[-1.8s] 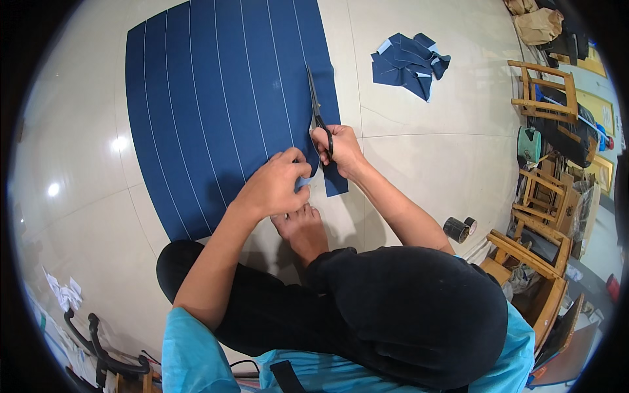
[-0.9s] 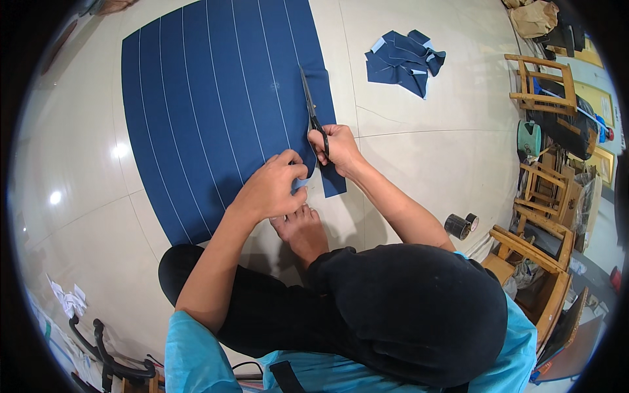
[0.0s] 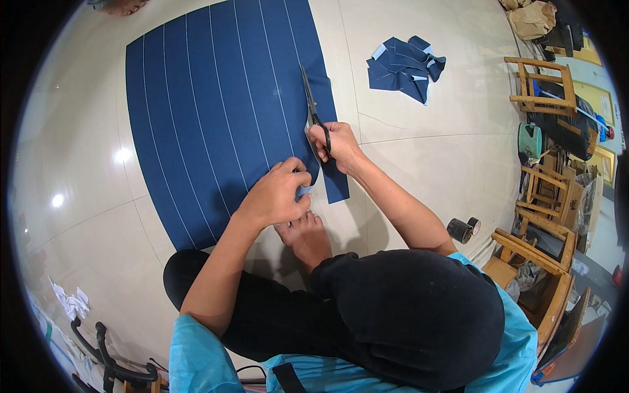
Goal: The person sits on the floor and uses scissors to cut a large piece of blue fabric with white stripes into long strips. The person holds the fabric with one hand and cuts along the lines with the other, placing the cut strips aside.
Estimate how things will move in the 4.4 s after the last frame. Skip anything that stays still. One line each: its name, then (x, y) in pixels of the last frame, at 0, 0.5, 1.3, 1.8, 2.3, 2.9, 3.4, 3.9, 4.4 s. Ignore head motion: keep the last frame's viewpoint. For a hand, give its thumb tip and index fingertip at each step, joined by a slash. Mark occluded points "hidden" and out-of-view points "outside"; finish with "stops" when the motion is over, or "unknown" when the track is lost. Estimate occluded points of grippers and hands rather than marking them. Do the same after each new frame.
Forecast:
black-handled scissors: (313, 110) (312, 110) (310, 102) (310, 98) (309, 99) (308, 88) (307, 88) (307, 87) (304, 79)
right hand: (308, 131)/(315, 140) (307, 131)/(314, 139) (304, 120)/(311, 130) (303, 118)/(310, 127) (302, 118)/(309, 127) (300, 106)/(309, 117) (301, 108)/(309, 117) (300, 107)/(307, 116) (296, 96)/(304, 107)

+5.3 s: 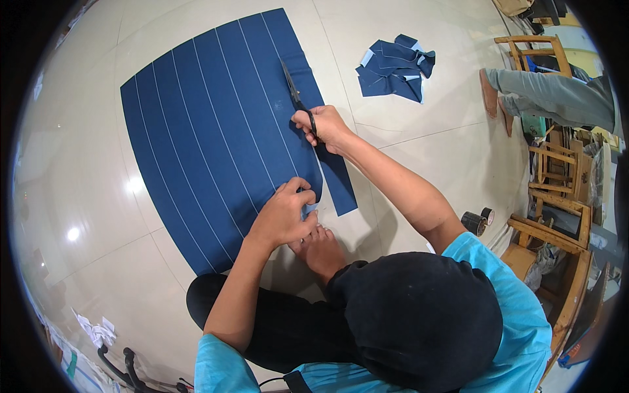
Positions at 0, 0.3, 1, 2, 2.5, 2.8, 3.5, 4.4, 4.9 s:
black-handled scissors: (297, 98) (295, 91) (292, 86) (289, 79) (288, 78) (288, 78) (287, 72) (286, 71) (284, 66)
right hand: (292, 117)/(301, 125) (291, 110)/(299, 117) (287, 105)/(297, 113) (285, 98)/(295, 107) (285, 98)/(294, 105) (285, 99)/(294, 106) (282, 90)/(291, 98) (282, 91)/(290, 97) (280, 84)/(290, 91)

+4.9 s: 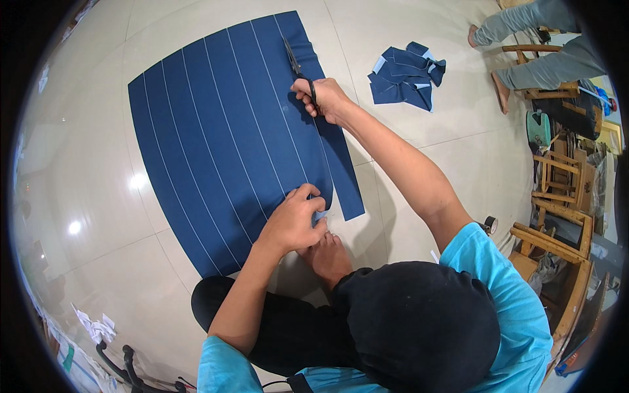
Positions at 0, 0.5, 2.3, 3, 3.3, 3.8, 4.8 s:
black-handled scissors: (297, 70) (296, 67) (293, 61) (293, 65) (292, 58) (290, 50) (289, 46)
right hand: (292, 88)/(301, 96) (290, 87)/(300, 93) (286, 79)/(296, 86) (288, 84)/(296, 89) (285, 76)/(295, 84) (283, 68)/(293, 75) (281, 60)/(292, 69)

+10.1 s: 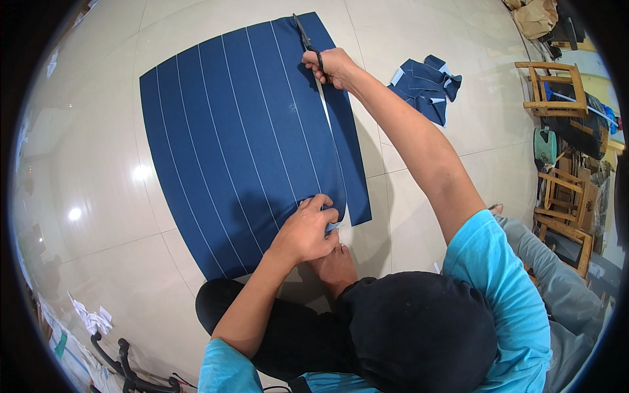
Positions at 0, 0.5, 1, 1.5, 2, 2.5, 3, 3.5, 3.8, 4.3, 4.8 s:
black-handled scissors: (307, 42) (323, 55) (474, 38) (315, 76) (252, 34) (342, 28) (367, 192) (361, 237) (355, 235) (353, 231) (353, 228)
large blue striped fabric: (240, 135) (242, 138) (247, 144) (244, 144) (245, 138) (271, 101) (280, 122) (290, 131) (292, 137) (291, 144) hidden
long blue fabric strip: (340, 118) (341, 121) (410, 97) (421, 84) hidden hidden hidden hidden hidden hidden hidden
left hand: (333, 233)/(329, 224) (335, 237)/(331, 231) (307, 202)/(302, 175) (239, 178)/(216, 151) (249, 173)/(225, 144) (270, 185)/(247, 140) (301, 195)/(296, 159) (324, 198)/(324, 192) stops
right hand: (300, 59)/(309, 66) (336, 82)/(342, 78) (463, 56)/(464, 53) (314, 102)/(329, 92) (260, 53)/(277, 37) (329, 51)/(352, 44) (357, 208)/(364, 222) (356, 254)/(361, 265) (351, 252)/(356, 263) (346, 245)/(352, 258) (346, 243)/(352, 257)

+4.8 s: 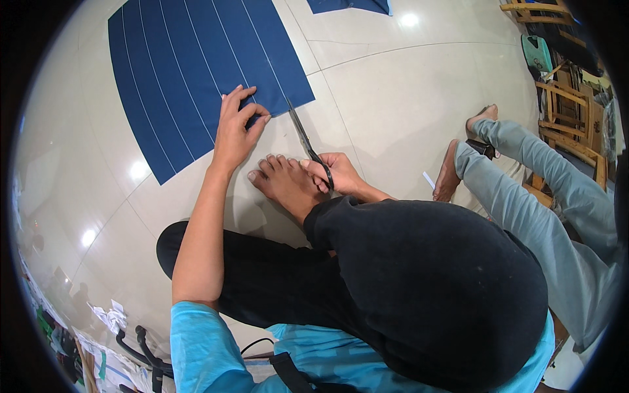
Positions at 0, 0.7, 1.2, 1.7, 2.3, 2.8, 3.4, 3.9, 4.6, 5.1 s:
black-handled scissors: (307, 143) (306, 143) (306, 143) (306, 144) (306, 144) (306, 144) (302, 132) stops
right hand: (301, 161)/(315, 177) (301, 160)/(314, 175) (301, 161)/(315, 176) (303, 164)/(314, 176) (304, 166)/(315, 177) (303, 165)/(314, 175) (298, 152)/(308, 163) stops

